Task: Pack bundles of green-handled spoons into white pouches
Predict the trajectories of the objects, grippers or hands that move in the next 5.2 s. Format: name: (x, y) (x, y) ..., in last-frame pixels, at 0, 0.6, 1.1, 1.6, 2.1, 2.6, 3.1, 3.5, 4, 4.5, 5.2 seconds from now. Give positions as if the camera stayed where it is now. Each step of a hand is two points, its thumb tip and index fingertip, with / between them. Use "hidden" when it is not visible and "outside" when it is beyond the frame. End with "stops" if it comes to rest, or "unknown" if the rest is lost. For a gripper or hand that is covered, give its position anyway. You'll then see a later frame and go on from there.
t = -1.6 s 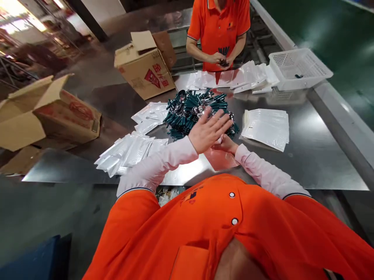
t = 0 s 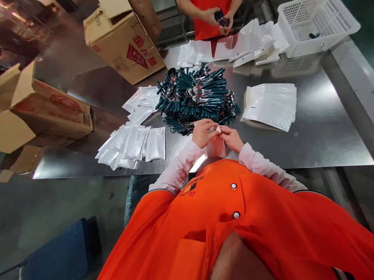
white padded pouch: (215, 145) (212, 140) (213, 144) (215, 143) (150, 137) (142, 136) stops
thin white backing strip: (212, 130) (188, 137) (188, 157) (168, 165) (144, 175) (114, 188) hidden hidden hidden hidden hidden
bundle of green-handled spoons: hidden hidden hidden hidden hidden hidden (206, 89) (208, 93) (209, 97) (205, 90) (200, 85)
left hand: (220, 129)/(219, 127) (191, 126)/(189, 123) (198, 133)/(201, 136) (211, 142)/(211, 135) (142, 129)/(140, 137) (156, 160)/(157, 164) (205, 107)/(212, 87) (199, 107)/(204, 96) (197, 107)/(201, 102) (198, 101)/(199, 96) (198, 102)/(203, 103)
right hand: (216, 133)/(214, 132) (216, 133)/(216, 132) (224, 132)/(221, 133) (219, 133)/(221, 129) (232, 133)/(233, 130) (228, 134)/(230, 133) (225, 139)/(226, 138) (230, 144)/(230, 143) (229, 145)/(229, 144) (222, 136)/(222, 134) (199, 84)/(196, 82)

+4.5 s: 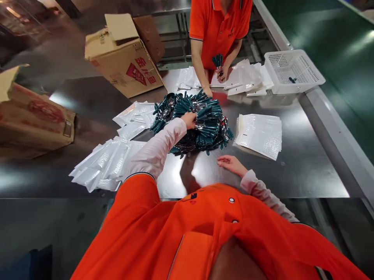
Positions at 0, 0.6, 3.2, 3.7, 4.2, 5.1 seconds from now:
bundle of green-handled spoons: (202, 116) (199, 117) (217, 172) (218, 177) (211, 164) (191, 165)
left hand: (194, 125)/(196, 121) (195, 131)/(200, 132) (231, 177)/(221, 174) (229, 182)/(221, 177) (219, 171)/(215, 167) (204, 168)/(200, 169)
right hand: (216, 164)/(216, 161) (198, 117)/(195, 113) unknown

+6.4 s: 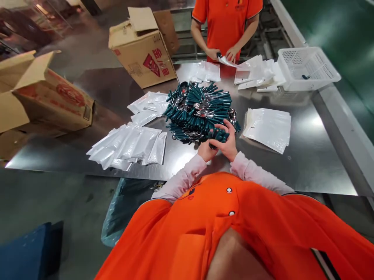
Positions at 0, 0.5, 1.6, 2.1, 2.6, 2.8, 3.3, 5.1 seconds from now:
bundle of green-handled spoons: (217, 139) (222, 148) hidden (225, 160) (215, 161) (217, 157) hidden (209, 153)
white padded pouch: hidden (260, 126) (262, 136) (248, 163) (244, 160) (243, 152) (240, 147) (214, 164)
left hand: (220, 149)/(216, 144) (225, 161)/(226, 149) unknown
right hand: (211, 138)/(223, 116) (222, 138)/(225, 134) (253, 149)/(250, 147) (228, 160)/(226, 163) (225, 158)/(225, 158) (223, 156)/(221, 154) (218, 154)/(216, 152) (212, 164)/(211, 159)

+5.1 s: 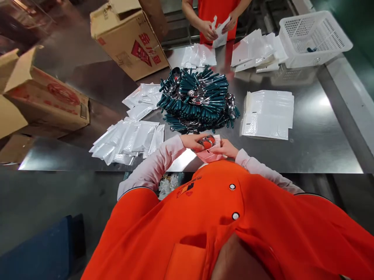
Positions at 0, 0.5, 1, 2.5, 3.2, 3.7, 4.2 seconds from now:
white padded pouch: (210, 151) (211, 149) (212, 136) (213, 147) (216, 141) (132, 131) (130, 133)
left hand: (205, 150)/(210, 140) (207, 148)/(197, 141) (201, 131)/(200, 132) (198, 134)/(200, 135) (214, 153)/(211, 148) (125, 138)/(105, 134) (148, 147)/(144, 146)
right hand: (210, 152)/(209, 147) (222, 138)/(218, 143) (224, 129)/(225, 139) (224, 134)/(220, 134) (219, 129)/(218, 132) (214, 144)/(213, 140) (215, 151)/(215, 150)

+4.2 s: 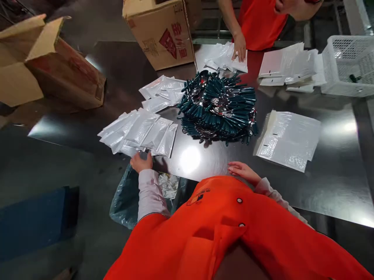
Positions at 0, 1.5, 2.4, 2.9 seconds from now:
left hand: (159, 148)/(155, 145) (219, 120)/(228, 112) (221, 118)/(224, 114) unknown
right hand: (228, 169)/(227, 166) (238, 169)/(237, 167) (233, 162)/(233, 160) (240, 150)/(239, 146)

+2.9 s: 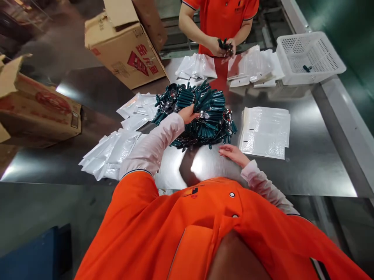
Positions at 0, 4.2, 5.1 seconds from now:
right hand: (219, 152)/(219, 148) (206, 176)/(215, 150) (213, 168)/(216, 159)

